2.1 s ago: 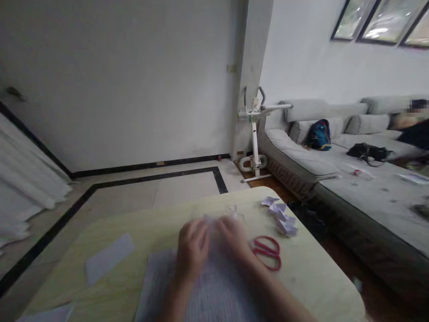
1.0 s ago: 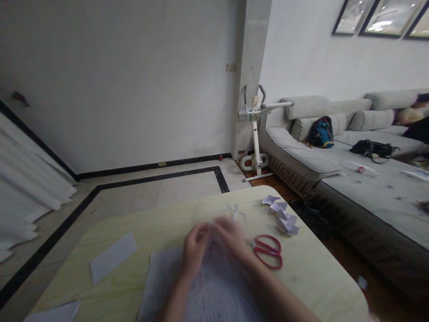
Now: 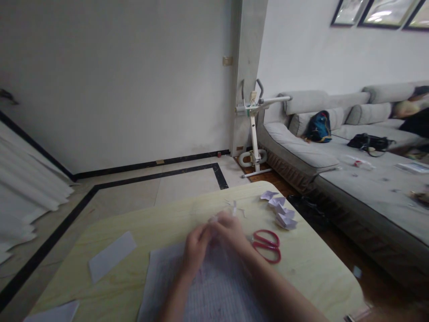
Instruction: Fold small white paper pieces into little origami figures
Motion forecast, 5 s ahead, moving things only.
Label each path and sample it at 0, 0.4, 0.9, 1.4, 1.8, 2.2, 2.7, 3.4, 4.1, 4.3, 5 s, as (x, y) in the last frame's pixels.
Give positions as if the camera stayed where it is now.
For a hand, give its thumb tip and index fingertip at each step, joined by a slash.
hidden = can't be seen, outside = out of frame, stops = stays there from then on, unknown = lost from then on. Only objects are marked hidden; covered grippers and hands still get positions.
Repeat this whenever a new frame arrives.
small white folded paper: (213, 222) (216, 224) (216, 228) (217, 228) (216, 227) (218, 217) (217, 213) (216, 222) (204, 221) (204, 221) (211, 223)
left hand: (213, 226)/(217, 227) (215, 228)/(219, 231) (216, 229)/(220, 232) (217, 230)/(221, 234) (215, 229)/(220, 234) (216, 224)/(220, 225) (215, 220)/(219, 225) (211, 222)/(213, 224) (201, 218)/(203, 221) (202, 219)/(203, 221) (212, 225)/(213, 227)
right hand: (212, 221)/(213, 228) (214, 218)/(218, 228) (215, 217)/(214, 223) (216, 217)/(217, 225) (215, 217)/(216, 225) (217, 216)/(222, 224) (214, 214)/(215, 220) (219, 213)/(220, 221) (213, 223)/(213, 227) (211, 223)/(211, 225) (214, 217)/(213, 220)

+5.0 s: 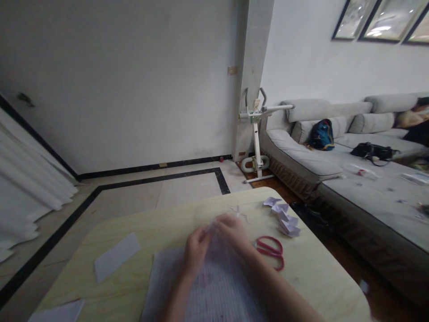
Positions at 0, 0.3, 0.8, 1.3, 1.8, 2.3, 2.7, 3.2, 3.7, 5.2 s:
left hand: (214, 231)/(215, 232) (214, 231)/(215, 232) (216, 232)/(216, 232) (213, 231)/(215, 236) (211, 229)/(213, 235) (210, 229)/(211, 236) (210, 228)/(212, 234) (211, 229)/(208, 224) stops
right hand: (215, 222)/(215, 225) (215, 223)/(215, 226) (217, 220)/(218, 225) (217, 219)/(216, 223) (217, 218)/(219, 225) (215, 222)/(217, 229) (214, 223)/(215, 229) (220, 219)/(221, 230) (212, 225)/(212, 226) (217, 231)/(218, 231)

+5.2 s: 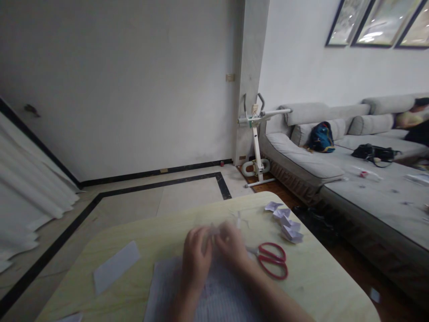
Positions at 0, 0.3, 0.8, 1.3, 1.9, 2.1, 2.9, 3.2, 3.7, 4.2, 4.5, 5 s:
left hand: (208, 237)/(209, 230) (208, 238)/(210, 230) (205, 236)/(208, 230) (204, 234)/(209, 231) (209, 232)/(207, 228) (207, 233)/(206, 229) (204, 233)/(204, 238) (208, 237)/(210, 242) (208, 237)/(210, 242) (206, 234)/(204, 231) stops
right hand: (219, 238)/(219, 237) (217, 237)/(218, 240) (218, 238)/(214, 232) (215, 234)/(210, 234) (217, 235)/(214, 225) (212, 237)/(212, 228) (217, 237)/(213, 233) (215, 239)/(214, 238) (215, 238)/(214, 237) (217, 237)/(216, 235) (214, 238)/(213, 236) (219, 242)/(212, 238)

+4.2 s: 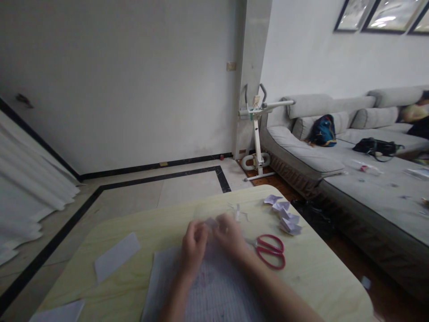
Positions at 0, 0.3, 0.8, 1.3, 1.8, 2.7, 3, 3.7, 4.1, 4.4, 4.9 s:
left hand: (206, 226)/(204, 223) (206, 225)/(205, 225) (203, 224)/(205, 226) (210, 228)/(209, 224) (210, 230)/(213, 229) (210, 232)/(213, 230) (211, 231)/(214, 230) (208, 226)/(208, 224) (210, 226)/(211, 229) (202, 224)/(204, 229) (208, 229)/(210, 237)

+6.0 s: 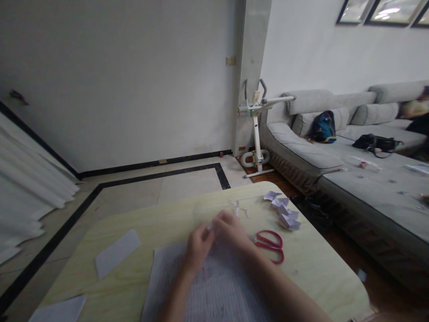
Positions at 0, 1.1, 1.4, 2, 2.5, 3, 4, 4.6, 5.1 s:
left hand: (217, 228)/(215, 235) (210, 224)/(212, 234) (211, 225)/(211, 235) (207, 224)/(208, 233) (206, 224)/(206, 231) (207, 223)/(209, 229) (203, 221)/(205, 230) (201, 221)/(205, 224) (202, 222)/(206, 222)
right hand: (215, 221)/(217, 225) (217, 219)/(218, 222) (216, 218)/(217, 222) (211, 221)/(214, 230) (205, 232)/(208, 238) (208, 225)/(209, 232) (215, 220)/(216, 229) (208, 229)/(207, 224) (208, 228)/(209, 222)

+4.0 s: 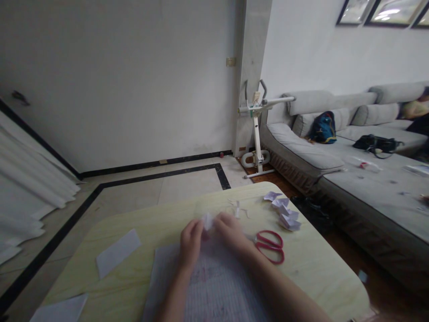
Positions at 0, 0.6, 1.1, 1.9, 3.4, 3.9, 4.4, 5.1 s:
left hand: (203, 222)/(205, 231) (201, 221)/(205, 224) (203, 222)/(206, 223) (205, 223)/(209, 222) (207, 221)/(208, 221) (208, 222)/(208, 222) (210, 222)/(205, 217) (206, 221)/(207, 223)
right hand: (215, 220)/(216, 229) (208, 229)/(208, 225) (208, 228)/(209, 223) (209, 226)/(209, 222) (211, 222)/(211, 224) (212, 222)/(210, 225) (213, 222)/(213, 222) (212, 218)/(217, 221)

